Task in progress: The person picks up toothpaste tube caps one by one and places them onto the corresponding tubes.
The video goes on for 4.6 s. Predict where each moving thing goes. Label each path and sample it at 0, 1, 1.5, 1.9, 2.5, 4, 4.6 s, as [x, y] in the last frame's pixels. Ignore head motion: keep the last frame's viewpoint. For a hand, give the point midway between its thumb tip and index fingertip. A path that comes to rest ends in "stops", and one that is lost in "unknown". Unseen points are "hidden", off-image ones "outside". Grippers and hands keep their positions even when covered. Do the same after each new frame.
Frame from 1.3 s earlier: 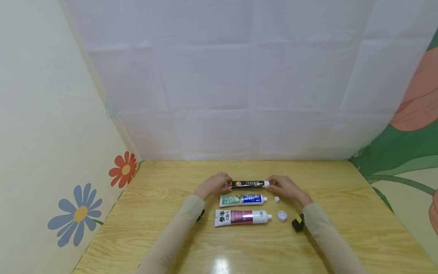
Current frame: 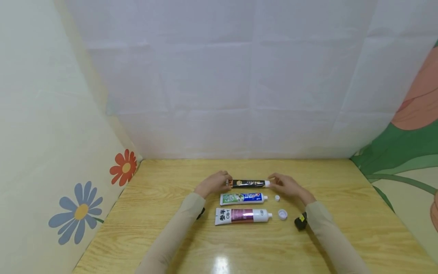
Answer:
small white cap: [277, 198] [277, 198] [277, 198] [277, 198] [277, 197] [276, 188] [277, 183]
left hand: [225, 184] [227, 187] [230, 193] [231, 198] [231, 200] [232, 195] [232, 191]
right hand: [262, 182] [270, 187] [270, 195] [269, 197] [269, 198] [268, 191] [269, 185]

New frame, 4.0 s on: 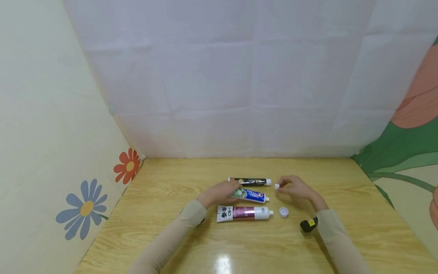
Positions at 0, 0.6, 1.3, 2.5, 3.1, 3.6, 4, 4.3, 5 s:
blue and green toothpaste tube: [246, 195] [246, 190] [245, 183] [245, 176] [247, 173] [249, 171] [250, 170] stops
small white cap: [277, 186] [279, 181] [280, 177] [280, 171] stops
left hand: [234, 194] [234, 190] [231, 184] [232, 177] [234, 174] [235, 173] [236, 172] stops
right hand: [269, 189] [270, 184] [272, 178] [272, 171] stops

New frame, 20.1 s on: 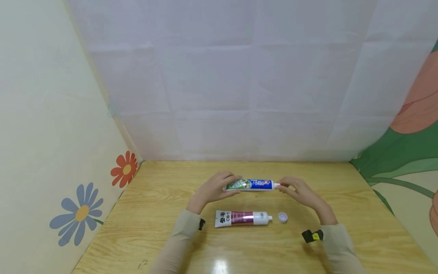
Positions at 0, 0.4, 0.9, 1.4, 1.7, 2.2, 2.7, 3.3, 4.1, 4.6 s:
blue and green toothpaste tube: [250, 184] [250, 186] [249, 189] [248, 193] [248, 195] [247, 197] stops
small white cap: [277, 186] [276, 187] [276, 190] [274, 194] [273, 195] [272, 197] stops
left hand: [233, 186] [231, 188] [230, 191] [230, 194] [229, 196] [229, 199] stops
right hand: [269, 188] [268, 189] [268, 192] [267, 196] [266, 197] [265, 198] stops

